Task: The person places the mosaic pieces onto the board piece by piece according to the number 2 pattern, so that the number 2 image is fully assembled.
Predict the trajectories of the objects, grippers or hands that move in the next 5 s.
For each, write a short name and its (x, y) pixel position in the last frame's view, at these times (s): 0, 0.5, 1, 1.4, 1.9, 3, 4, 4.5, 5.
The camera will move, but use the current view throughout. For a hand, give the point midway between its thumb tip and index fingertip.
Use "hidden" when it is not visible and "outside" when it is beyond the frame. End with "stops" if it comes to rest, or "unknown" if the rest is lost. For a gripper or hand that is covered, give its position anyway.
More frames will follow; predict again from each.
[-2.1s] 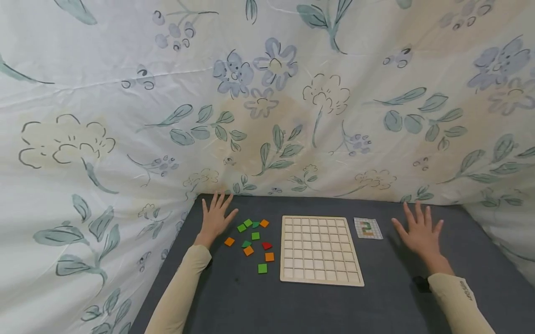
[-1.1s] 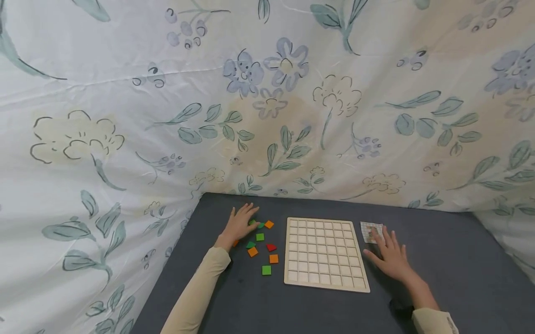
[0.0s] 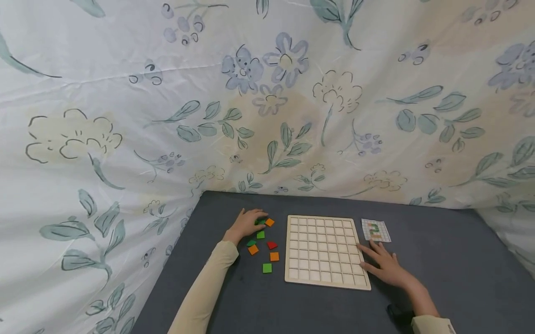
orange square tile: (270, 222) (270, 222) (271, 222) (270, 222) (271, 223) (288, 221) (303, 225) (308, 227) (312, 228)
left hand: (269, 221) (269, 222) (271, 223) (271, 223) (272, 225) (290, 224) (305, 228) (310, 228) (314, 229)

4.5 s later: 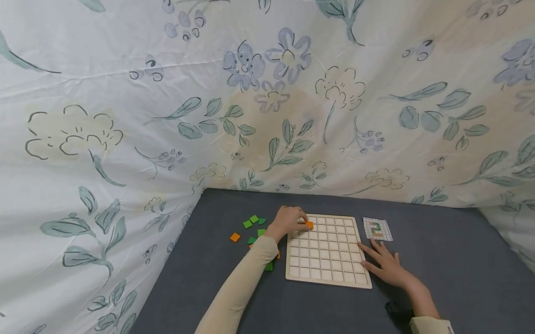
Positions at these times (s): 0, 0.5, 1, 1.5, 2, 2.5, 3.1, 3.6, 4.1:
left hand: (311, 227) (316, 227) (316, 228) (314, 228) (306, 224) (293, 220) (278, 219) (269, 220) (261, 220)

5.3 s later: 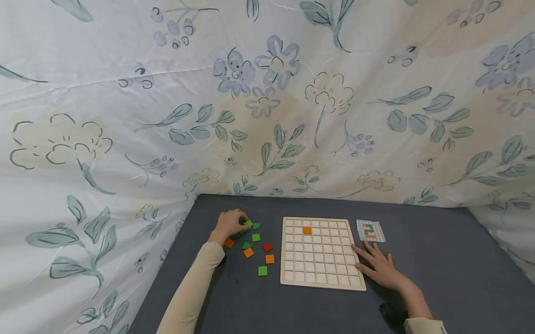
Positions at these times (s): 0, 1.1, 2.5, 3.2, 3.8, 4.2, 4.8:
light green square tile: (248, 224) (250, 221) (268, 222) (278, 223) (286, 225) (293, 226) (302, 226)
left hand: (250, 226) (252, 224) (271, 224) (281, 225) (289, 227) (296, 228) (305, 229)

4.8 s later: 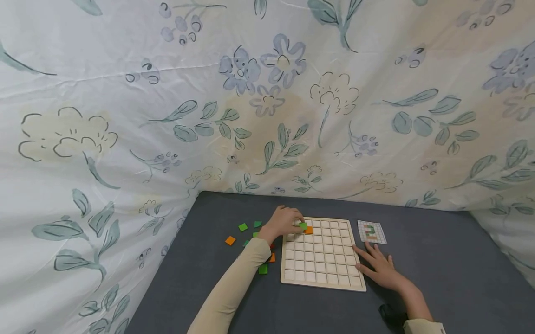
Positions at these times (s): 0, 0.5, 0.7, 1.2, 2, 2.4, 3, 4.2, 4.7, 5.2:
light green square tile: (303, 225) (310, 228) (313, 230) (316, 230) stops
left hand: (306, 229) (314, 231) (316, 232) (319, 233) (321, 232) (320, 233) (316, 230) (303, 224) (290, 223) (278, 223)

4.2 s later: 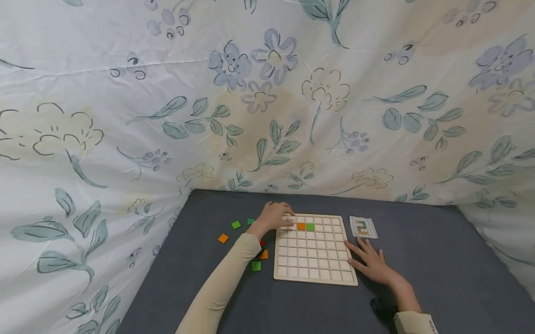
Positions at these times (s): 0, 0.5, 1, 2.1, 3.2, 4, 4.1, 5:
left hand: (296, 221) (283, 220) (271, 221) (255, 223) stops

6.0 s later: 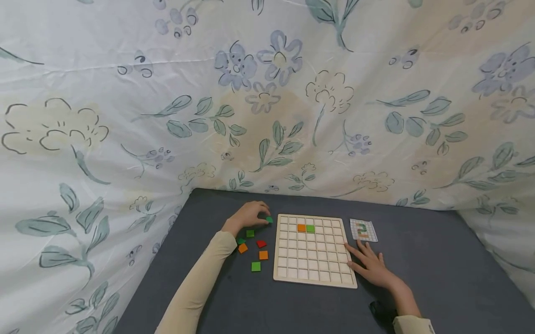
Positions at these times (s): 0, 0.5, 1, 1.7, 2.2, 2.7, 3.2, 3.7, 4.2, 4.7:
dark green triangular tile: (269, 220) (278, 221) (287, 222) (298, 224) (305, 226) (312, 227) (318, 227) stops
left hand: (271, 222) (280, 223) (289, 225) (300, 226) (307, 228) (314, 230) (319, 230) stops

